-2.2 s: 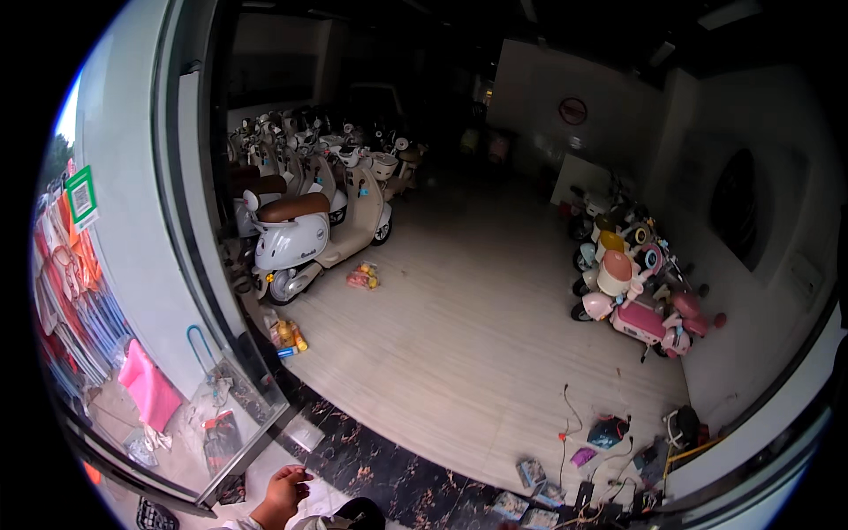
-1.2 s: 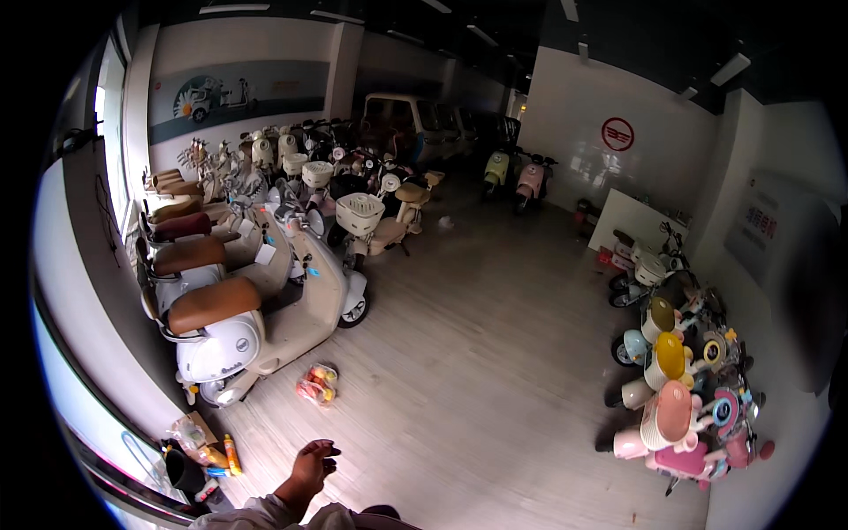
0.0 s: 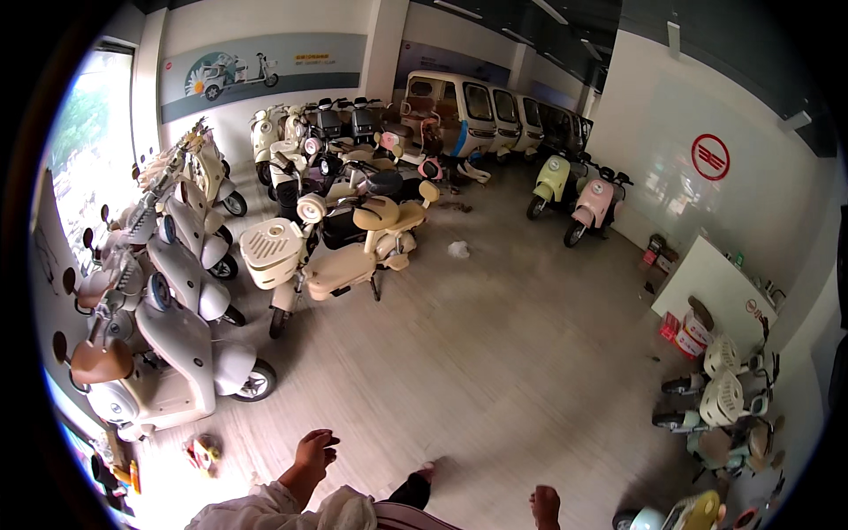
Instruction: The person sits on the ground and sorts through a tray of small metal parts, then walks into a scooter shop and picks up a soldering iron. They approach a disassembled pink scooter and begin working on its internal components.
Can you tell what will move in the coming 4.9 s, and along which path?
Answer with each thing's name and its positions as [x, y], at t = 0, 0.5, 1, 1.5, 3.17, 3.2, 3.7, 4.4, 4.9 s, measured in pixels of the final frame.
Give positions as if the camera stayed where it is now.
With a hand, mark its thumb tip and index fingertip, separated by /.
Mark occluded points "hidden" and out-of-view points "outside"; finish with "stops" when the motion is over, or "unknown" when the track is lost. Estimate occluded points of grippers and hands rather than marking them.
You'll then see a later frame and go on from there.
left hand: [329, 435]/[331, 432] [519, 296]/[521, 297] [559, 265]/[559, 267] [582, 227]/[581, 229] [632, 202]/[632, 202] [632, 202]/[632, 202] [641, 198]/[642, 199] [671, 216]/[672, 217] [697, 229]/[697, 230]
right hand: [535, 492]/[534, 492] [566, 429]/[564, 433] [622, 345]/[621, 345] [629, 304]/[627, 306] [647, 273]/[648, 277] [650, 269]/[650, 273] [688, 221]/[689, 222] [690, 222]/[691, 224] [682, 207]/[683, 207]

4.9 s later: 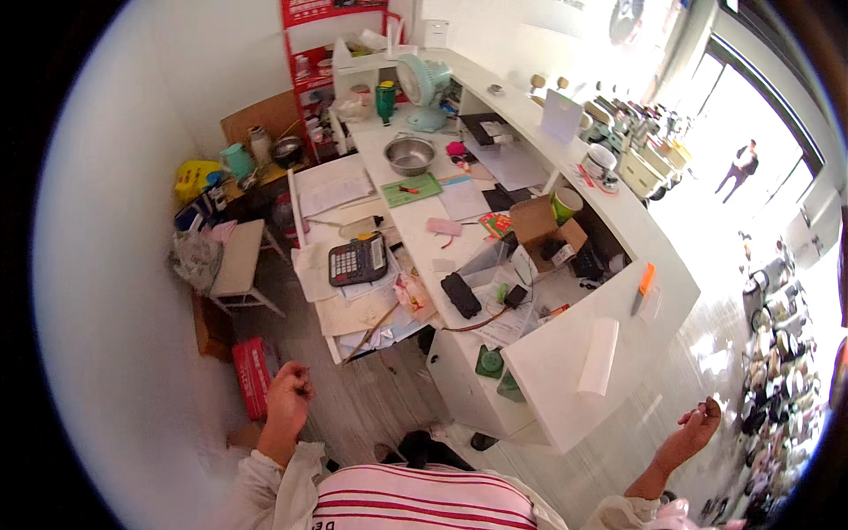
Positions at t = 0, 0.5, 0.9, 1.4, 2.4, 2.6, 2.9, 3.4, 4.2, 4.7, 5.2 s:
black and orange soldering iron with cord: hidden hidden hidden hidden [594, 230] [597, 213] [596, 208] [652, 471] [700, 452] [738, 447] [762, 428]
left hand: [300, 380]/[303, 372] [411, 290]/[415, 302] [390, 274]/[391, 283] [366, 281]/[367, 291] [396, 266]/[396, 276] [397, 264]/[397, 274] [405, 262]/[412, 285] [518, 470]/[526, 502] [710, 453]/[708, 462] [741, 437]/[732, 456] [755, 421]/[749, 432]
right hand: [700, 407]/[706, 398] [639, 306]/[636, 295] [594, 275]/[597, 274] [601, 246]/[613, 238] [626, 220]/[625, 228] [662, 192]/[654, 198] [725, 192]/[707, 185] unknown

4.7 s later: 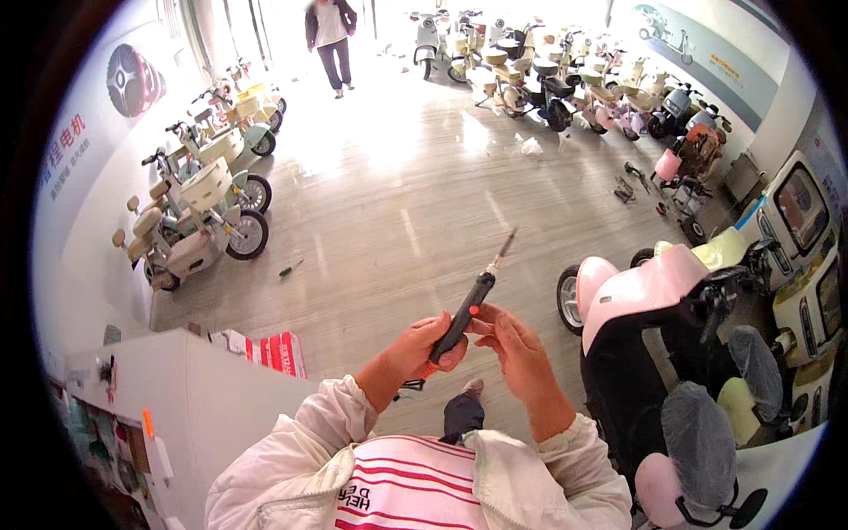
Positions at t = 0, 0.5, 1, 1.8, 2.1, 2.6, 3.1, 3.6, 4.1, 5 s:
black and orange soldering iron with cord: [464, 314] [517, 164] [553, 108] [599, 99] [605, 94] [606, 94] [615, 81] [632, 106] [620, 103] [604, 93]
left hand: [439, 306]/[477, 328] [492, 178]/[506, 194] [521, 135]/[521, 145] [559, 112]/[558, 116] [568, 104]/[568, 109] [573, 102]/[572, 106] [578, 101]/[578, 109] [605, 106]/[608, 109] [606, 103]/[611, 101] [592, 93]/[590, 98]
right hand: [495, 319]/[474, 306] [525, 155]/[516, 155] [555, 94]/[551, 97] [607, 87]/[598, 87] [614, 87]/[604, 84] [614, 85]/[606, 84] [622, 80]/[615, 79] [626, 96]/[624, 98] [614, 96]/[613, 99] [596, 90]/[597, 91]

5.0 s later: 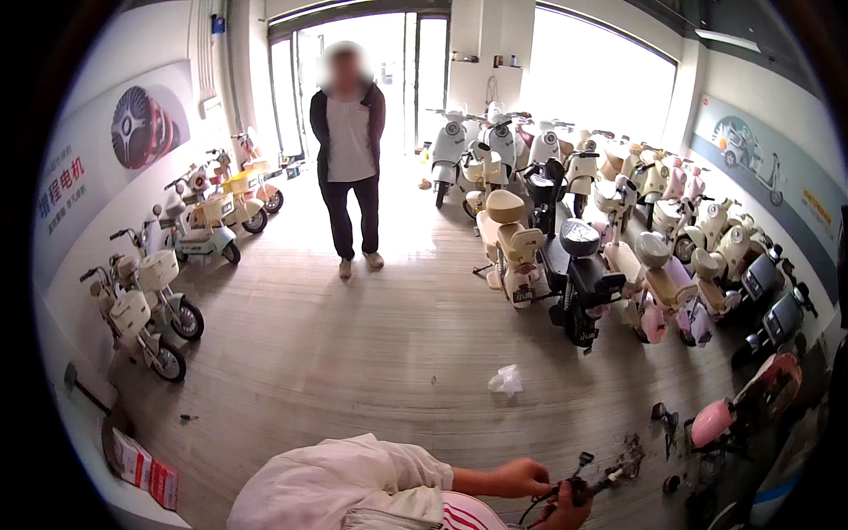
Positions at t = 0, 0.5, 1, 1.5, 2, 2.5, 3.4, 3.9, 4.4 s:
black and orange soldering iron with cord: [587, 493] [545, 456] [572, 458] [585, 461] [579, 463] [575, 457] [588, 458] [585, 471] [570, 473]
left hand: [550, 488]/[543, 489] [516, 465]/[515, 461] [530, 464]/[537, 448] [538, 469]/[545, 463] [536, 453]/[535, 460] [534, 462]/[530, 466] [540, 465]/[539, 468] [545, 479]/[539, 480] [538, 473]/[532, 479]
right hand: [567, 484]/[566, 488] [523, 461]/[532, 456] [565, 451]/[564, 454] [571, 456]/[571, 456] [561, 457]/[566, 454] [552, 450]/[552, 453] [566, 457]/[570, 460] [567, 467]/[572, 470] [555, 469]/[562, 470]

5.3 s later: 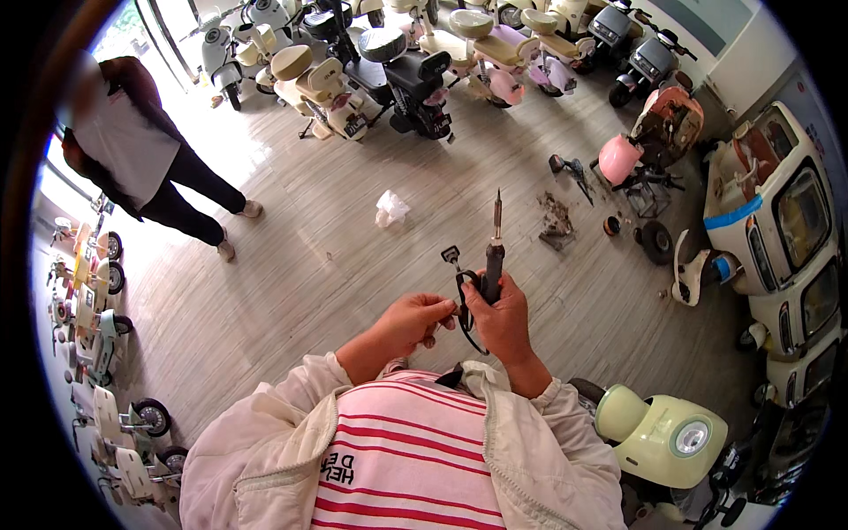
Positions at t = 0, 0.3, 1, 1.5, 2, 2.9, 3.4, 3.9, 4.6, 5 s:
black and orange soldering iron with cord: [492, 277] [491, 277] [494, 277] [494, 274] [536, 281] [447, 317] [440, 308] [422, 301] stops
left hand: [451, 300]/[451, 302] [455, 314]/[455, 302] [449, 321]/[451, 311] [441, 298]/[455, 315] [461, 295]/[470, 292] [469, 286]/[483, 272] [450, 279]/[455, 283] [437, 262]/[439, 264] [439, 272]/[443, 268] [436, 312]/[443, 307]
right hand: [467, 284]/[474, 282] [467, 286]/[474, 287] [468, 287]/[475, 291] [470, 285]/[478, 289] [503, 284]/[501, 280] [487, 290]/[483, 276] [477, 270]/[474, 273] [485, 270]/[480, 262] [454, 277]/[456, 272] [454, 297]/[449, 288]

